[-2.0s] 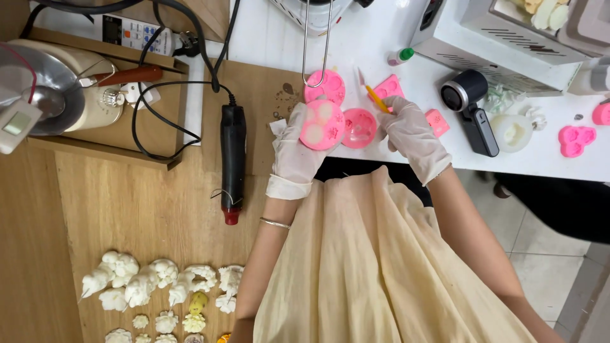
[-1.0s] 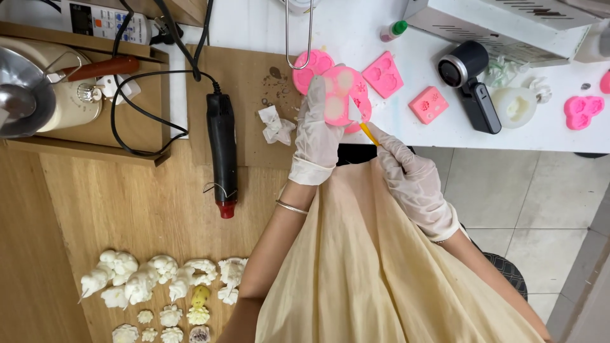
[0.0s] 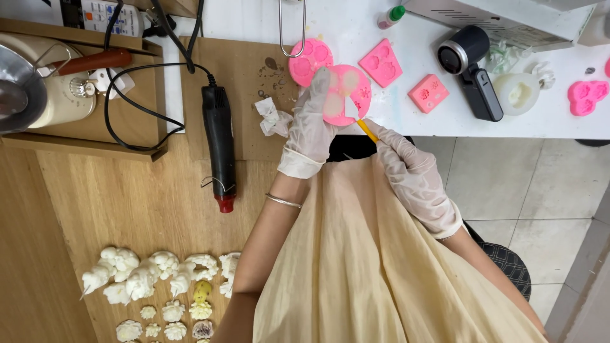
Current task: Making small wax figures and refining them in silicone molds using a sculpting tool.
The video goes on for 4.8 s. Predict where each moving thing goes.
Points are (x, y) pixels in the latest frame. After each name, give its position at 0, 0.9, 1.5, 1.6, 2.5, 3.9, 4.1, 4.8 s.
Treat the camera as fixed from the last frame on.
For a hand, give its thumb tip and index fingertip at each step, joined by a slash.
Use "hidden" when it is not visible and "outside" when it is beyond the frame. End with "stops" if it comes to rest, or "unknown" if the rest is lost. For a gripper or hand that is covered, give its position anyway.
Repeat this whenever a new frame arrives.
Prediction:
round pink silicone mold with wax-filled cavities: (343, 95) (337, 108) (347, 88) (348, 87) (347, 85) (345, 91) (347, 91) (330, 85)
yellow-handled sculpting tool: (365, 129) (361, 132) (361, 121) (361, 121) (375, 112) (365, 103) (363, 104) (356, 80)
left hand: (316, 80)/(330, 70) (322, 82)/(341, 88) (315, 73)/(340, 59) (310, 72)/(340, 55) (312, 77)/(343, 65) (319, 76)/(332, 64) (321, 75)/(332, 62) (296, 61)/(324, 56)
right hand: (385, 151)/(377, 131) (387, 161)/(366, 131) (381, 144)/(374, 128) (381, 143)/(374, 127) (386, 137)/(384, 110) (374, 127)/(374, 100) (372, 128)/(372, 102) (367, 93)/(362, 75)

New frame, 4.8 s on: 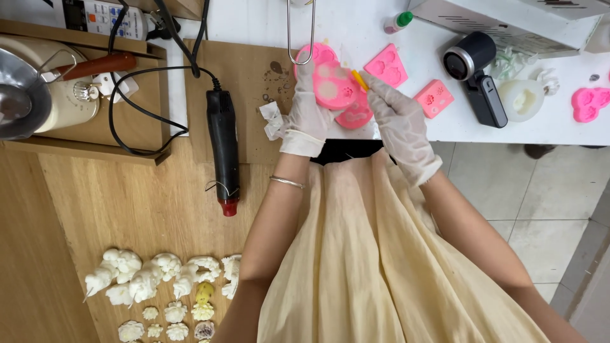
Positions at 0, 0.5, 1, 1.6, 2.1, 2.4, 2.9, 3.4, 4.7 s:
round pink silicone mold with wax-filled cavities: (333, 86) (326, 93) (331, 98) (336, 99) (337, 97) (331, 91) (329, 83) (332, 81) (334, 61)
yellow-handled sculpting tool: (360, 81) (365, 67) (365, 85) (365, 92) (360, 98) (386, 58) (376, 72) (366, 87) (367, 99)
left hand: (299, 61)/(327, 56) (318, 60)/(321, 70) (316, 49)/(307, 95) (315, 49)/(319, 50) (312, 48)/(319, 49) (305, 51)/(307, 46) (317, 62)/(320, 56) (317, 58)/(321, 62) (328, 70)/(321, 57)
right hand: (371, 94)/(366, 75) (380, 86)/(376, 69) (397, 112)/(371, 78) (398, 117)/(373, 83) (390, 122)/(364, 89) (393, 76)/(392, 57) (390, 87)/(384, 80) (377, 104)/(373, 79) (377, 116)/(375, 93)

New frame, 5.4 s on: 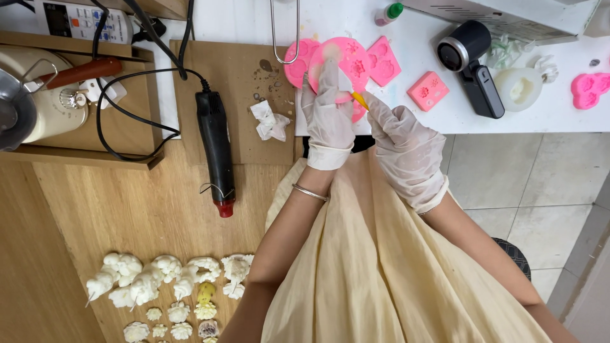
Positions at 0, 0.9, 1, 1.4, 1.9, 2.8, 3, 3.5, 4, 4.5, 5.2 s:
round pink silicone mold with wax-filled cavities: (339, 69) (349, 94) (349, 95) (351, 95) (346, 95) (352, 103) (353, 105) (348, 82) (351, 81) (346, 79) (345, 78)
yellow-handled sculpting tool: (360, 99) (390, 101) (390, 102) (394, 103) (388, 103) (387, 108) (385, 113) (389, 82) (378, 96) (381, 91) (383, 86)
left hand: (346, 92)/(333, 62) (343, 55)/(346, 78) (343, 55)/(348, 68) (349, 56)/(341, 92) (345, 53)/(346, 83) (355, 64)/(337, 101) (359, 69)/(343, 101) (342, 41)/(333, 81) (344, 43)/(336, 81) (336, 42)/(335, 75) (333, 44)/(337, 63)
right hand: (375, 115)/(368, 92) (412, 104)/(394, 90) (416, 101)/(393, 90) (418, 105)/(395, 95) (410, 103)/(393, 92) (418, 102)/(388, 98) (421, 103)/(395, 97) (417, 81)/(395, 69) (417, 90)/(382, 89) (407, 89)/(391, 77) (410, 87)/(388, 72)

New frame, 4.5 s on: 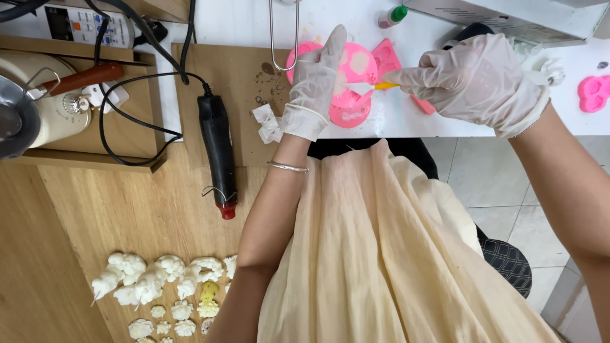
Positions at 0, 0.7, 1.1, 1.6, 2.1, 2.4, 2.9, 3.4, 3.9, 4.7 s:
round pink silicone mold with wax-filled cavities: (350, 73) (348, 72) (351, 75) (345, 66) (347, 70) (353, 75) (349, 70) (350, 78) (331, 48) (338, 52)
yellow-handled sculpting tool: (385, 86) (387, 81) (387, 86) (387, 74) (385, 80) (386, 85) (388, 80) (381, 89) (372, 77) (371, 86)
left hand: (339, 35)/(338, 69) (337, 38)/(340, 57) (347, 38)/(343, 64) (329, 59)/(331, 32) (334, 46)/(335, 35) (345, 39)/(350, 57) (336, 35)/(343, 57) (346, 42)/(348, 62) (339, 72)/(325, 34) (331, 44)/(329, 36)
right hand: (411, 84)/(396, 71) (415, 82)/(392, 67) (414, 79)/(397, 73) (407, 79)/(401, 68) (415, 79)/(388, 69) (416, 84)/(394, 73) (419, 79)/(394, 63) (414, 87)/(411, 75) (381, 94)/(377, 76) (378, 102)/(376, 89)

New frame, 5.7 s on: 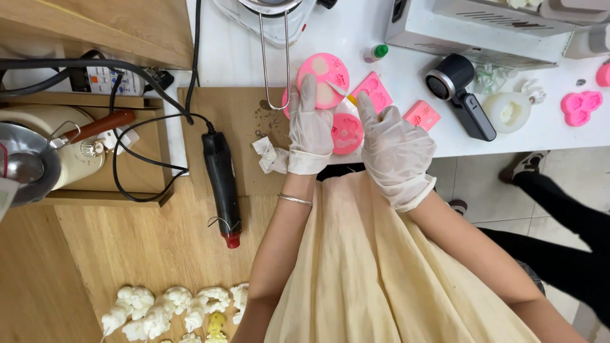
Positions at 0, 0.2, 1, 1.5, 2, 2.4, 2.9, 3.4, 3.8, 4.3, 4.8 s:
round pink silicone mold with wax-filled cavities: (322, 81) (321, 81) (315, 83) (318, 80) (326, 78) (332, 76) (337, 83) stops
yellow-handled sculpting tool: (353, 99) (348, 107) (337, 117) (342, 115) (345, 120) (345, 121) (346, 122) (350, 126) (348, 125) stops
left hand: (331, 101)/(310, 74) (329, 102)/(309, 75) (294, 85)/(291, 67) (322, 92)/(298, 68) (311, 96)/(314, 79) (330, 108)/(308, 76) (333, 108)/(319, 87) (334, 109)/(305, 83) (343, 116)/(316, 86) (310, 96)/(334, 90) (306, 95)/(331, 80)
right hand: (382, 130)/(363, 95) (380, 137)/(362, 98) (371, 143)/(347, 106) (375, 139)/(353, 105) (356, 139)/(351, 115) (361, 147)/(351, 116) (360, 147)/(350, 114) (365, 150)/(354, 120) (363, 152)/(356, 121) (355, 147)/(351, 123) (351, 147)/(348, 122)

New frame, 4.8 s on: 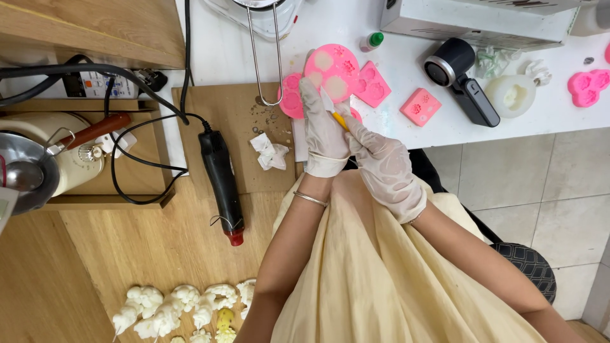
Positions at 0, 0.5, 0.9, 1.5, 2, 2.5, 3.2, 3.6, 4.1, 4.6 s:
round pink silicone mold with wax-filled cavities: (331, 72) (320, 75) (316, 76) (318, 74) (320, 75) (319, 83) (301, 92) (313, 111) (343, 120) (361, 122)
yellow-handled sculpting tool: (340, 119) (336, 119) (335, 128) (337, 127) (334, 124) (335, 118) (349, 85) (329, 61) stops
left hand: (300, 89)/(327, 72) (304, 85)/(297, 62) (287, 78)/(302, 54) (329, 97)/(288, 71) (318, 95)/(292, 73) (288, 91)/(301, 66) (305, 98)/(290, 81) (303, 95)/(301, 87) (333, 86)/(334, 98) (352, 85)/(352, 99)
right hand: (348, 141)/(345, 116) (355, 141)/(348, 113) (355, 151)/(346, 120) (354, 147)/(348, 126) (348, 143)/(344, 124) (348, 136)/(344, 118) (361, 100)/(360, 81) (354, 86)/(355, 63) (364, 102)/(357, 98) (390, 100)/(371, 100)

